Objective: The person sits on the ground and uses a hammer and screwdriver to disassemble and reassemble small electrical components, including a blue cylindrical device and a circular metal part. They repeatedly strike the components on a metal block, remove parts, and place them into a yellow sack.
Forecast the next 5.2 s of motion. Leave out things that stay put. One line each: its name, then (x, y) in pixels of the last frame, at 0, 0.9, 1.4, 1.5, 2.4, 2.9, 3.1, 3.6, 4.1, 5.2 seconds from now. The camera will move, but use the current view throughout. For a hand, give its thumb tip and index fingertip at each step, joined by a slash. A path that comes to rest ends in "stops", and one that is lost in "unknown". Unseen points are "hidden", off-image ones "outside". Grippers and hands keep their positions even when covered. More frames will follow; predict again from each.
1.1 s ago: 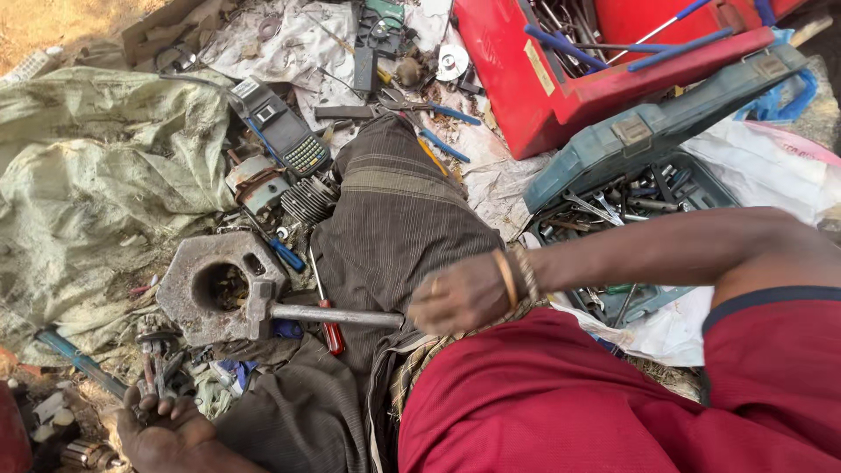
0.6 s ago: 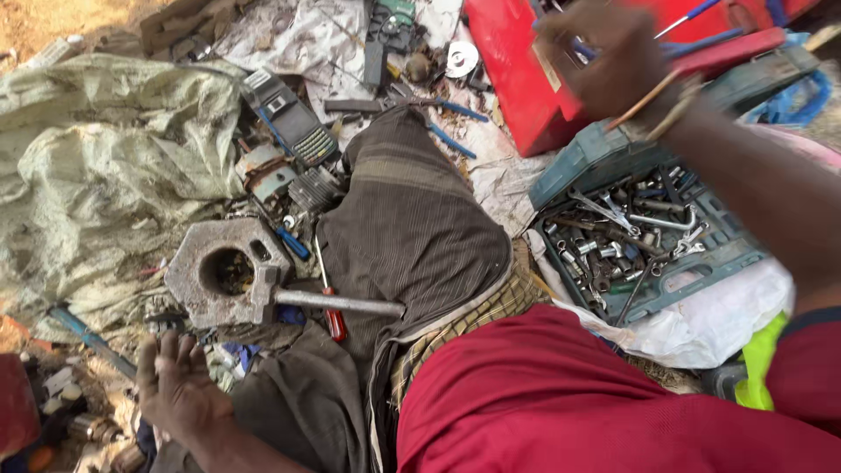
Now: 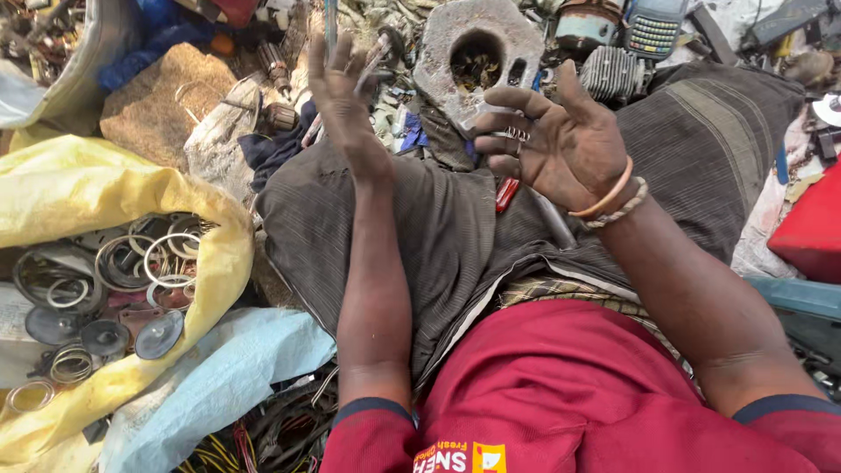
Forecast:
metal-handled hammer: (545, 210) (545, 210) (523, 141) (531, 141) (533, 139) (537, 138) (534, 137) (523, 142) (537, 141) (537, 141)
small metal sockets: (516, 134) (438, 101) hidden hidden hidden hidden hidden hidden hidden (532, 188)
left hand: (345, 82)/(327, 41) (278, 96)/(283, 78) (497, 154)/(495, 151) (498, 162)/(497, 155) (499, 168)/(502, 164) (486, 176)/(481, 162) (479, 179)/(468, 162) (492, 183)/(491, 165) (442, 112)/(425, 101) (422, 88)/(413, 77)
right hand: (565, 84)/(498, 109) (423, 126)/(417, 79) (558, 187)/(561, 151) (556, 179)/(555, 147) (550, 190)/(544, 166) (551, 189)/(548, 163) (555, 187)/(551, 161) (555, 195)/(547, 160) (522, 211)/(515, 219) (528, 164)/(507, 171)

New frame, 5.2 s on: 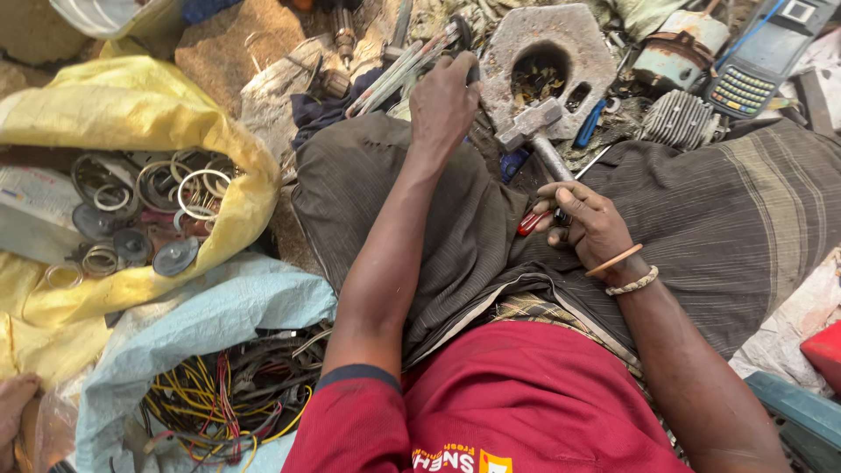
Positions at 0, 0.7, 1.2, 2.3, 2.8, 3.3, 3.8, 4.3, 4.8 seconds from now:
finned metal engine cylinder: (679, 121) (679, 121) (679, 121) (679, 121) (696, 101) (717, 76) (603, 125) (587, 146) (561, 137)
small metal sockets: (561, 217) (580, 185) (562, 195) hidden hidden hidden hidden hidden hidden
left hand: (481, 88)/(474, 74) (527, 132)/(548, 121) (542, 165)/(545, 153) (520, 144)/(520, 125) (516, 117)/(514, 102) (544, 116)/(534, 83) (580, 175)/(563, 86) (553, 146)/(566, 111) (564, 171)/(554, 107)
right hand: (563, 191)/(541, 192) (642, 146)/(567, 154) (581, 169)/(557, 164) outside (657, 143)/(662, 127) (722, 102)/(751, 76) (683, 114)/(606, 102) (648, 127)/(574, 130) (629, 131)/(575, 121)

